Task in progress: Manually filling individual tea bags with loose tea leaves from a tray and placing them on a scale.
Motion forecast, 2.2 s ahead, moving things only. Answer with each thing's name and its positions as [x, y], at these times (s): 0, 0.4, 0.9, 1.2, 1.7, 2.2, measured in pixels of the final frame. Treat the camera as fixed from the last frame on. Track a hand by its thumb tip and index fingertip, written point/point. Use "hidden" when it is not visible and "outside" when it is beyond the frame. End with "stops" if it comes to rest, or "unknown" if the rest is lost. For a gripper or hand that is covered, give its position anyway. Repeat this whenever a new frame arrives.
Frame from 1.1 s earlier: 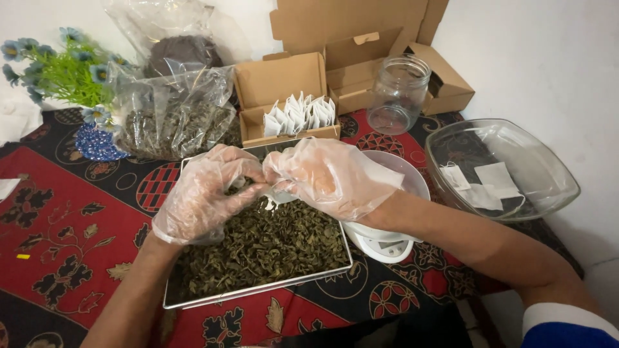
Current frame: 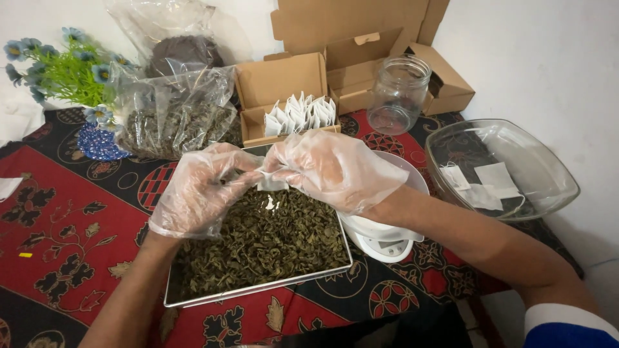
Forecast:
left hand: [260, 174]/[266, 169] [262, 179]/[270, 173] [261, 181]/[273, 175] [258, 178]/[268, 173] [261, 177]/[267, 168] [271, 193]/[271, 177]

